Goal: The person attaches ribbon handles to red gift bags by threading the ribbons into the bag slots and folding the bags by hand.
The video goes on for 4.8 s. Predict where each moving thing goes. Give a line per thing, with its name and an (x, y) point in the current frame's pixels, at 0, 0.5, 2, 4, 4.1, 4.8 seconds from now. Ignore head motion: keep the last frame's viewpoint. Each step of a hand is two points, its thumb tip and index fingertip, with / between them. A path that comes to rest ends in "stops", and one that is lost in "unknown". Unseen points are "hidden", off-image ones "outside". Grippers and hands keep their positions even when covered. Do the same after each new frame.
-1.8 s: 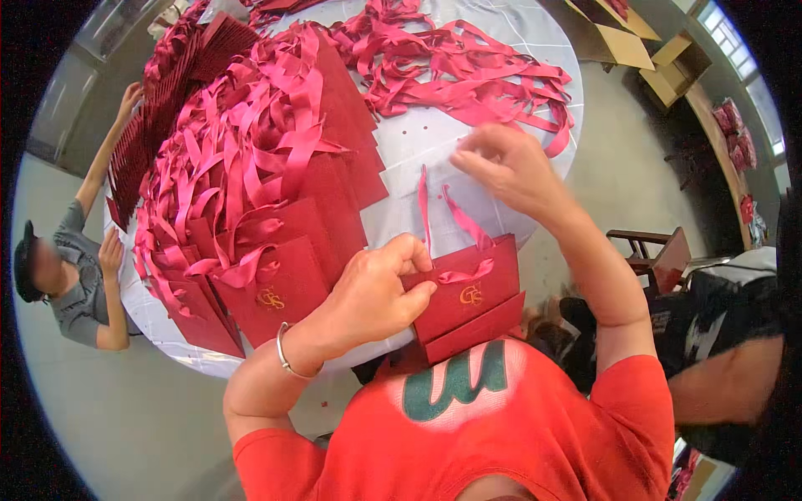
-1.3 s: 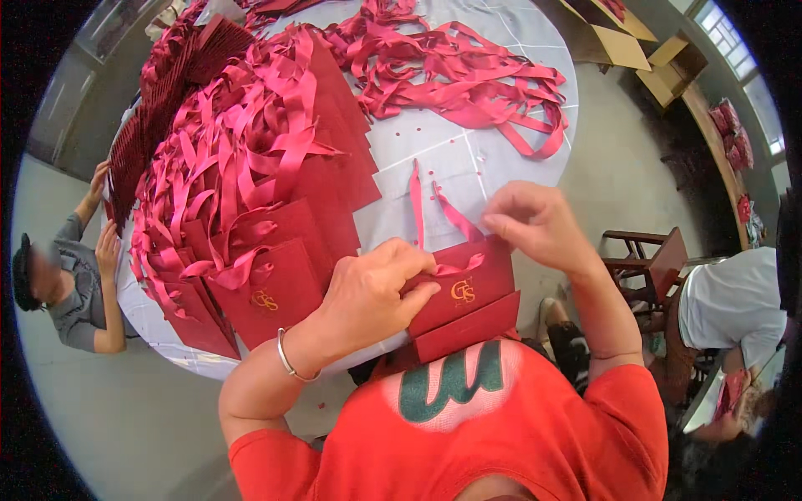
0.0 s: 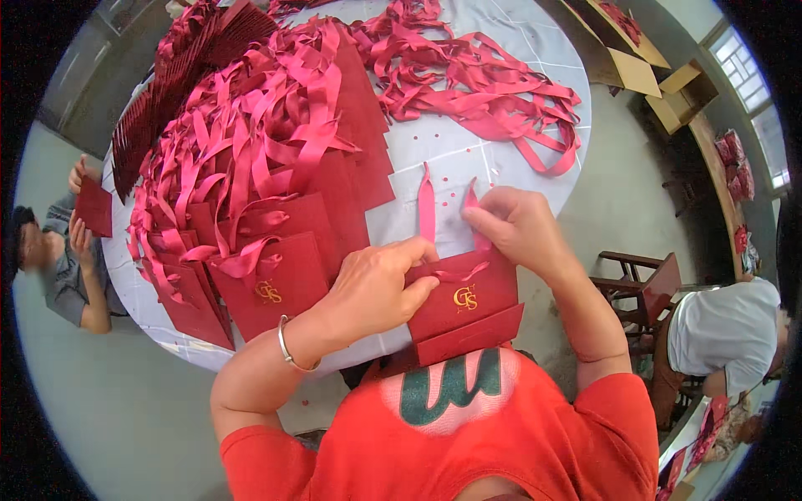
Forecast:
left hand: (433, 283)/(427, 260) (431, 287)/(424, 277) (443, 285)/(440, 262) (433, 276)/(434, 266) (433, 276)/(434, 264) (429, 271)/(430, 258)
right hand: (472, 213)/(482, 217) (506, 222)/(498, 236) (459, 190)/(473, 200) (490, 224)/(501, 227) (482, 229)/(494, 232) (466, 244)/(473, 234)

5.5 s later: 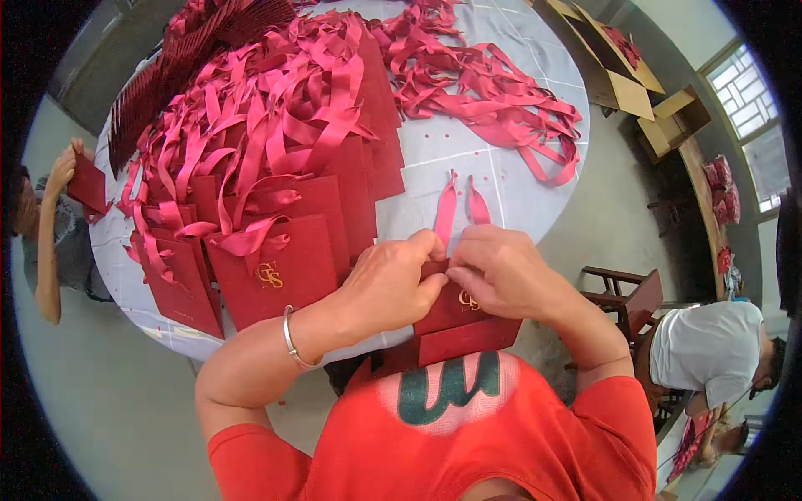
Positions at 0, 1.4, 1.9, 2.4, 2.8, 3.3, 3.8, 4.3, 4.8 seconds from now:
red gift bag with gold logo: (466, 308) (469, 312) (479, 288) (526, 221) (492, 221) (465, 262) (473, 262) (505, 257) (463, 225)
pink satin ribbon: (456, 266) (471, 279) (473, 246) (497, 156) (419, 170) (458, 175) (463, 172) (489, 177) (445, 183)
left hand: (436, 273)/(432, 257) (443, 280)/(434, 268) (438, 252)/(435, 242) (434, 241)/(433, 214) (436, 227)/(442, 221) (419, 248)/(404, 210) (421, 250)/(406, 204) (431, 244)/(420, 198) (416, 207)/(443, 200)
right hand: (456, 275)/(462, 265) (482, 217)/(500, 226) (543, 205)/(536, 205) (580, 228)/(578, 214) (490, 272)/(488, 241) (467, 279)/(470, 247) (506, 196)/(514, 177) (559, 249)/(560, 223) (436, 268)/(430, 235)

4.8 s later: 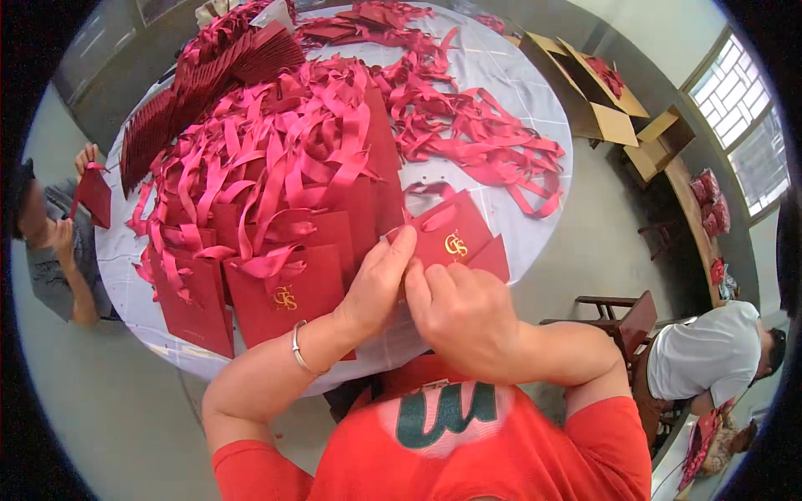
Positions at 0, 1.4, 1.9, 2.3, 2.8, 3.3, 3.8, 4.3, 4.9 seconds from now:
red gift bag with gold logo: (454, 254) (446, 303) (445, 301) (446, 297) (444, 299) (445, 301) (445, 300) (447, 298) (499, 246)
pink satin ribbon: (437, 219) (439, 259) (450, 268) (448, 265) (449, 264) (448, 259) (449, 266) (452, 263) (488, 201)
left hand: (413, 240)/(435, 234) (416, 264)/(420, 263) (413, 262)/(416, 260) (413, 259)/(418, 254) (413, 262)/(417, 254) (414, 262)/(417, 257) (414, 261)/(417, 256) (413, 260)/(415, 254) (422, 262)/(427, 262)
right hand: (432, 292)/(426, 264) (444, 265)/(447, 260) (477, 242)/(477, 248) (472, 236)/(475, 238) (479, 247)/(486, 235) (478, 266)/(480, 257) (473, 243)/(481, 253) (491, 226)/(495, 240) (560, 244)/(557, 240)

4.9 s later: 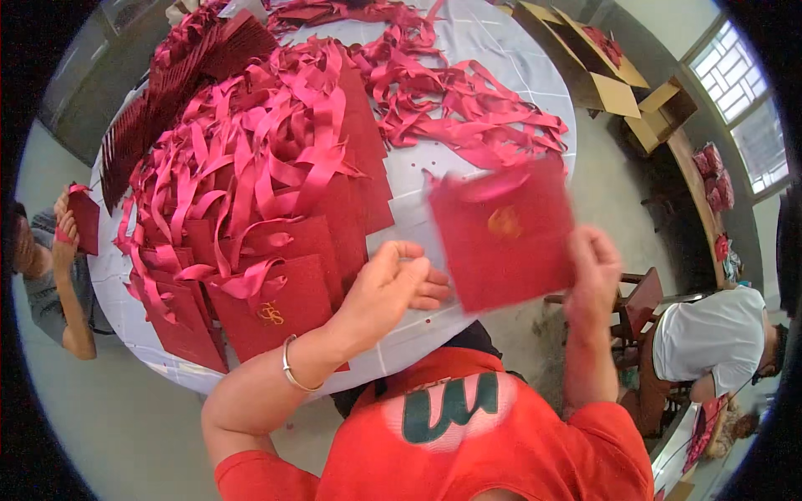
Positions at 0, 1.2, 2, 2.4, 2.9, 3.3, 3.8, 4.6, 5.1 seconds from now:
red gift bag with gold logo: (504, 238) (471, 294) (469, 303) (468, 308) (468, 309) (465, 301) (456, 319) (440, 312) (436, 310)
pink satin ribbon: (491, 188) (428, 214) (476, 213) (484, 229) (482, 225) (472, 210) (449, 219) (439, 211) (432, 211)
pink satin ribbon: hidden hidden hidden hidden hidden hidden hidden (507, 158) (493, 213)
left hand: (419, 260)/(425, 258) (414, 286)/(411, 241) (413, 296)/(411, 240) (412, 301)/(422, 248) (409, 302)/(420, 251) (407, 296)/(413, 247) (438, 293)/(448, 258) (441, 272)/(438, 251) (439, 267)/(434, 247)
right hand: (571, 238)/(568, 232) (454, 186)/(467, 168) (481, 172)/(482, 165) (452, 198)/(441, 192) (478, 206)/(484, 191) (514, 252)/(524, 235) (479, 287)/(492, 256) (501, 127)/(501, 122) (526, 219)/(527, 211)

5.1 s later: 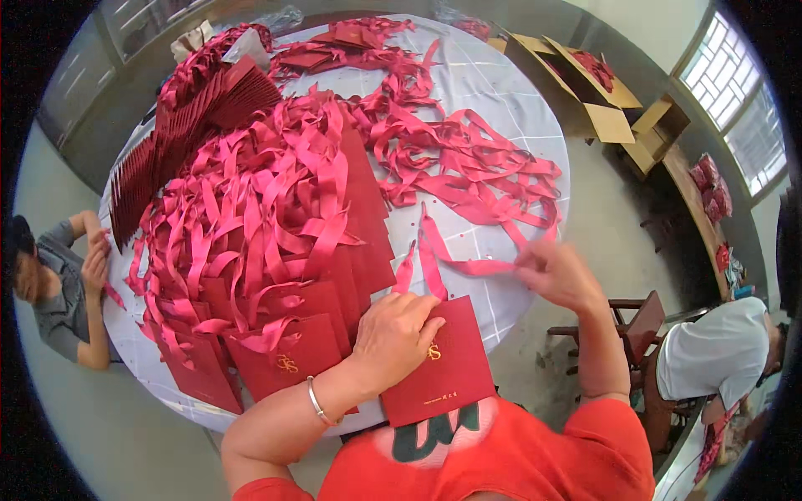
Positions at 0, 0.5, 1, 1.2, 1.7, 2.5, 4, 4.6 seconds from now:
pink satin ribbon: (489, 266) (510, 242) (519, 263) (531, 277) (524, 268) (530, 285) (524, 282) (524, 289)
left hand: (438, 321)/(433, 303) (440, 324)/(434, 306) (431, 316)/(428, 307) (428, 321)/(432, 315) (435, 327)/(441, 323) (433, 331)/(441, 321) (429, 319)/(433, 322) (432, 318)/(437, 316)
right hand: (520, 270)/(521, 261) (425, 227)/(441, 215) (480, 294)/(470, 286) (473, 310)/(466, 301) (477, 293)/(468, 290) (451, 313)/(450, 305) (469, 319)/(475, 311) (459, 334)/(464, 329)

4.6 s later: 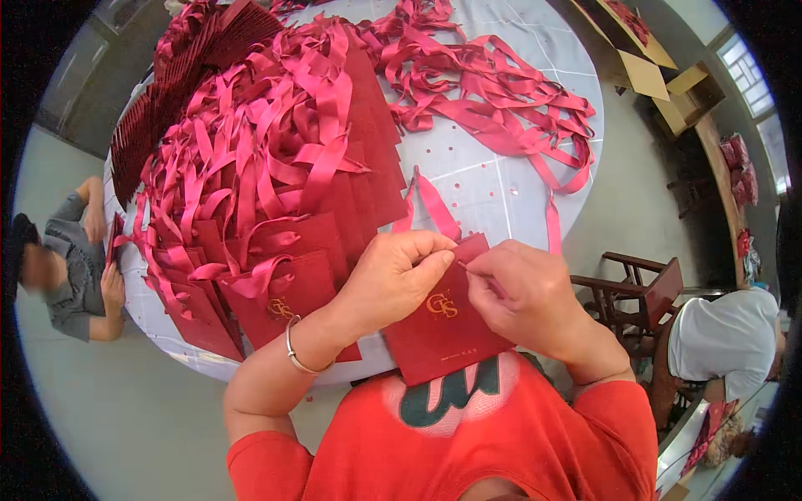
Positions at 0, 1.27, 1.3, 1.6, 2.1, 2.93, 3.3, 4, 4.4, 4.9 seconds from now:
red gift bag with gold logo: (447, 311) (451, 314) (451, 313) (448, 314) (451, 318) (456, 325) (455, 326) (454, 324) stops
pink satin ribbon: (553, 233) (549, 227) (550, 226) (550, 226) (514, 282) (506, 281) (494, 275) (492, 273) (493, 272) (526, 279)
left hand: (447, 257)/(452, 255) (443, 256)/(451, 251) (444, 256)/(451, 252) (440, 256)/(448, 253) (459, 268)/(447, 256) (466, 279)/(450, 264) (469, 281)/(461, 264) (469, 275)/(458, 259) (459, 268)/(454, 260) (454, 264)/(452, 257)
right hand: (476, 278)/(482, 273) (469, 259)/(477, 259) (469, 259)/(477, 259) (461, 264)/(467, 256) (463, 238)/(460, 236) (443, 201)/(444, 190) (426, 171)/(434, 161) (445, 199)/(447, 143) (516, 288)/(519, 261) (581, 316)/(574, 294)

